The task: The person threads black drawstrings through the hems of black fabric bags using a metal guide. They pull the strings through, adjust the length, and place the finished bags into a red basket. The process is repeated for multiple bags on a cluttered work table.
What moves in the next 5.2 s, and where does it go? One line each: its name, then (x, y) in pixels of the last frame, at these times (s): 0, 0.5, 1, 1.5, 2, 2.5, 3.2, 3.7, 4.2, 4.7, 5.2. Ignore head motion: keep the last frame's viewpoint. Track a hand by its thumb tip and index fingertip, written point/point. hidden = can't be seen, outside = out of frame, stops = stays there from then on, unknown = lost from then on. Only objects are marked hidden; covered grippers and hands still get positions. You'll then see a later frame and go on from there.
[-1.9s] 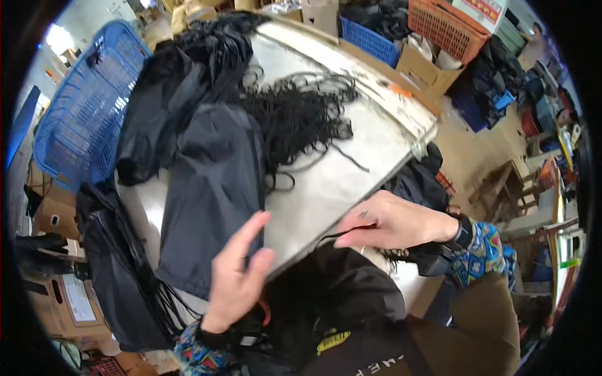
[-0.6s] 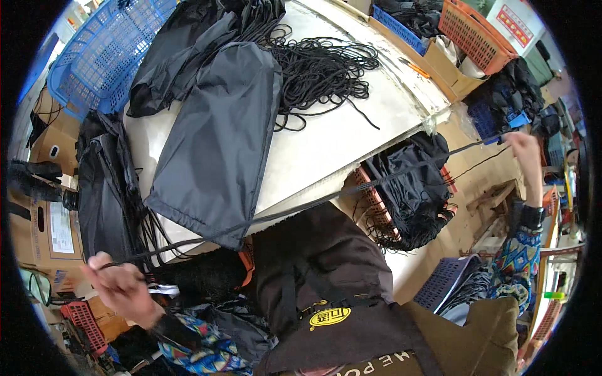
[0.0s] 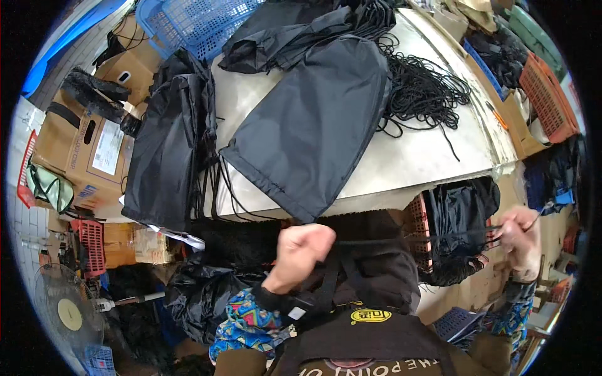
black fabric bag: (310, 127) (310, 127) (310, 127) (310, 127) (310, 127) (310, 127) (310, 127) (310, 129) (335, 118) (329, 117) (310, 97)
black drawstring: (414, 238) (519, 238) (416, 230) (375, 208) (361, 216) (365, 223) (358, 247) (385, 215) (373, 196) (361, 204) (360, 191)
thin metal threading guide: (499, 235) (468, 227) (437, 219) (436, 217) (381, 220) (372, 224) (363, 280) (391, 211) (371, 192) (360, 210) (311, 174)
left hand: (333, 237)/(324, 253) (245, 197)/(246, 210) (362, 236)/(378, 225) (303, 205)/(317, 210) (355, 218)/(362, 216) (359, 226)/(363, 223) (358, 207)/(363, 208) (316, 225)/(313, 231) (343, 198)/(350, 208) (345, 193)/(348, 198) (266, 169)/(274, 175)
right hand: (500, 226)/(496, 231) (556, 188)/(554, 182) (442, 210)/(437, 219) (434, 222)/(429, 216) (381, 232)/(370, 228) (379, 230)/(373, 218) (384, 281)/(380, 273) (399, 221)/(392, 229) (372, 207)/(378, 206) (370, 220)/(375, 220) (403, 217)/(399, 201)

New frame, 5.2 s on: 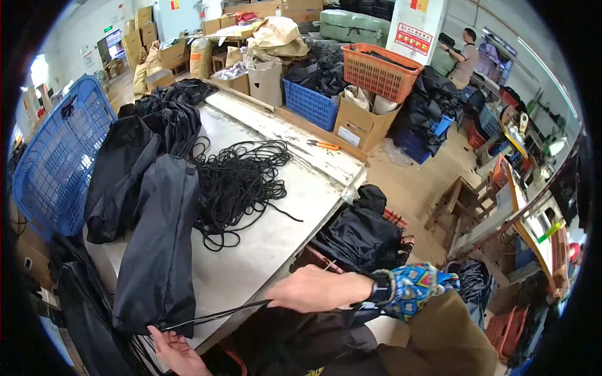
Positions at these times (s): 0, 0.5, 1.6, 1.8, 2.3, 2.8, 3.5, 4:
black fabric bag: (158, 249) (163, 257) (288, 202) (228, 211) (193, 216) (185, 225) (180, 231) (171, 246)
black drawstring: (226, 313) (244, 312) (384, 217) (397, 256) (190, 300) (179, 319) (177, 319) (243, 310)
thin metal threading guide: (183, 323) (254, 314) (438, 176) (478, 216) (303, 256) (244, 278) (323, 290) (267, 310)
left hand: (161, 327)/(170, 328) (191, 314)/(209, 324) (250, 280)/(239, 272) (207, 269)/(204, 258) (254, 370)/(258, 360) (227, 292)/(236, 294) (227, 297)/(232, 298) (199, 305)/(207, 302)
right hand: (272, 310)/(262, 299) (275, 315)/(274, 315) (436, 187)/(421, 185) (507, 192)/(501, 190) (301, 256)/(298, 266) (250, 284)/(249, 290) (251, 304)/(243, 297) (285, 311)/(279, 307)

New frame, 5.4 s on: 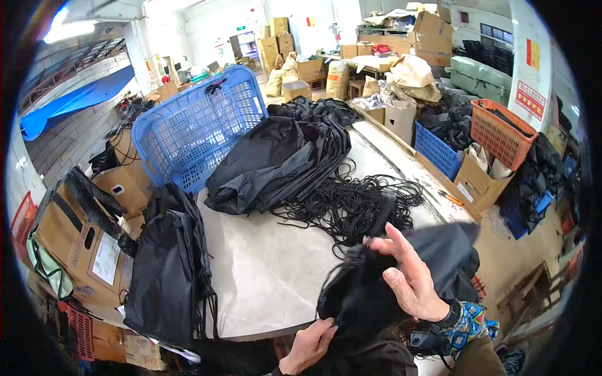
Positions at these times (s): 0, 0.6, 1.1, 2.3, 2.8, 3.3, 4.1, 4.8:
black fabric bag: (390, 282) (370, 318) (189, 247) (171, 257) (171, 272) stops
black drawstring: (331, 274) (415, 261) hidden hidden hidden hidden hidden hidden
black drawstring: hidden hidden hidden (393, 240) (361, 271) (330, 291) (359, 284) (359, 286)
thin metal threading guide: (369, 242) (486, 222) hidden (399, 233) (381, 246) (360, 260) (348, 306) (344, 314)
left hand: (336, 330)/(333, 321) (322, 303)/(311, 292) (113, 310)/(122, 309) (159, 234)/(159, 226) (346, 299)/(358, 274) (111, 363)/outside (325, 307)/(335, 305) (331, 315)/(337, 313)
right hand: (385, 262)/(381, 242) (508, 208)/(500, 200) (526, 193)/(524, 182) (405, 240)/(404, 236) (372, 307)/(371, 302) (368, 268)/(358, 276) (366, 313)/(354, 306) (361, 320)/(350, 313)

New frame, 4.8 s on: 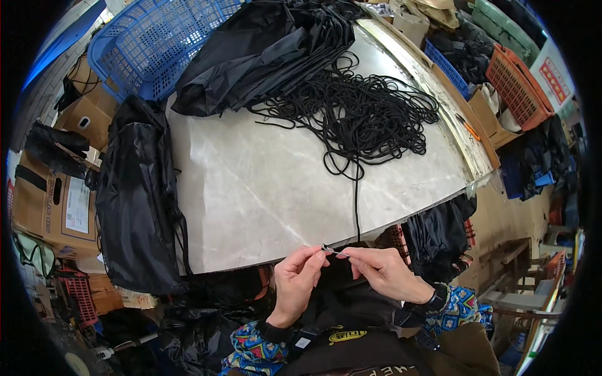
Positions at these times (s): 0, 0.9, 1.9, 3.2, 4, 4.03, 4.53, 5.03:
black fabric bag: hidden hidden (272, 149) (333, 156) (337, 143) (337, 143) (335, 145) (331, 147)
black drawstring: (357, 216) (334, 191) (354, 204) (385, 217) (384, 217) stops
thin metal threading guide: (335, 252) (317, 337) (346, 195) (362, 245) (439, 268) (439, 267) (441, 268) (442, 262)
left hand: (318, 253)/(325, 248) (327, 212)/(325, 209) (334, 228)/(332, 218) (328, 239)/(330, 242) (343, 226)/(347, 231) (342, 226)/(347, 230) (352, 231)/(355, 231) (344, 230)/(343, 244)
right hand: (355, 263)/(343, 251) (339, 327)/(333, 321) (343, 222)/(346, 198) (348, 252)/(354, 246) (371, 256)/(368, 246) (372, 254)/(370, 246) (371, 249)/(373, 247) (371, 252)/(370, 240)

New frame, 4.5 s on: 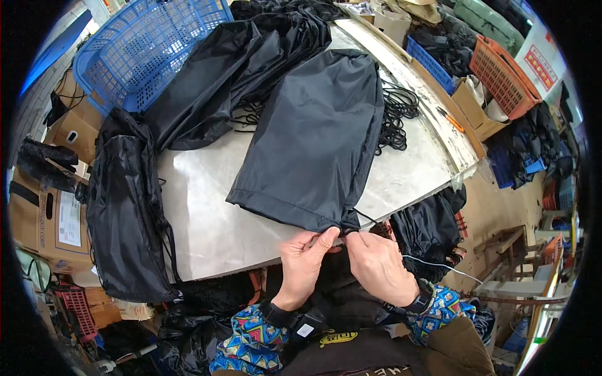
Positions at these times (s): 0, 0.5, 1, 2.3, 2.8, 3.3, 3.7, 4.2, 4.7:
black fabric bag: (310, 146) (306, 148) (306, 148) (339, 132) (321, 140) (307, 98) (284, 130) (313, 138) (321, 142)
black drawstring: (367, 217) (363, 219) (367, 225) (475, 220) (477, 185) (468, 187) (430, 198) (350, 215) (377, 229)
thin metal threading guide: (428, 263) (428, 257) (359, 238) hidden (495, 194) (515, 236) (487, 242) (440, 248) (375, 217)
left hand: (333, 231)/(336, 231) (325, 230)/(325, 245) (325, 223)/(330, 238) (262, 205)/(268, 205) (292, 203)/(309, 198) (293, 161)/(287, 149) (267, 191)/(265, 171) (286, 235)/(281, 224) (319, 230)/(307, 218)
right hand: (354, 248)/(355, 246) (354, 251)/(352, 239) (371, 244)/(366, 236) unknown

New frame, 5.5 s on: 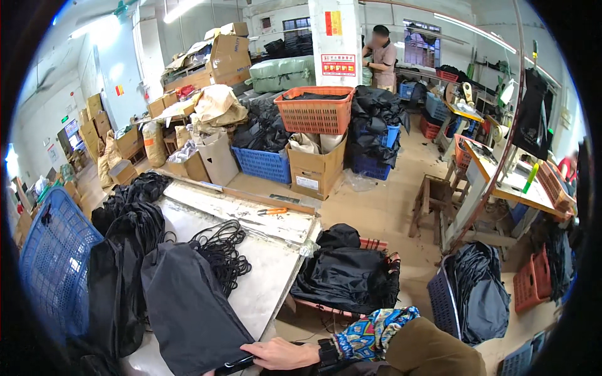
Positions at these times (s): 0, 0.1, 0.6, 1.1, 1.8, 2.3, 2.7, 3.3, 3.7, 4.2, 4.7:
black fabric bag: (191, 312) (189, 312) (186, 314) (183, 312) (179, 318) (175, 314) (172, 313) (176, 302) (173, 302) (171, 307) (183, 303)
black drawstring: (238, 363) (235, 366) (238, 367) (246, 368) (256, 333) (246, 353) (245, 349) (235, 358) (227, 361) (229, 367) (250, 369)
thin metal threading guide: (235, 363) (232, 368) (239, 371) (248, 366) (254, 346) (253, 372) (316, 332) (342, 313) (330, 323) (247, 363) hidden
left hand: outside/(216, 370) outside/(238, 369) (235, 366)/(239, 366) (233, 359)/(236, 363) (231, 359)/(238, 354) (223, 351)/(230, 350) (220, 351)/(228, 350) (216, 359)/(222, 358) (201, 368)/(208, 363) (186, 367)/(202, 372) (234, 365)/(247, 372)
right hand: (256, 359)/(241, 345) (250, 364)/(237, 352) (251, 369)/(230, 353) (253, 366)/(244, 360) (251, 348)/(249, 346) (269, 369)/(244, 363) (267, 351)/(253, 346) (261, 360)/(246, 351) (257, 362)/(245, 354) (259, 368)/(254, 363) (259, 367)/(258, 362)

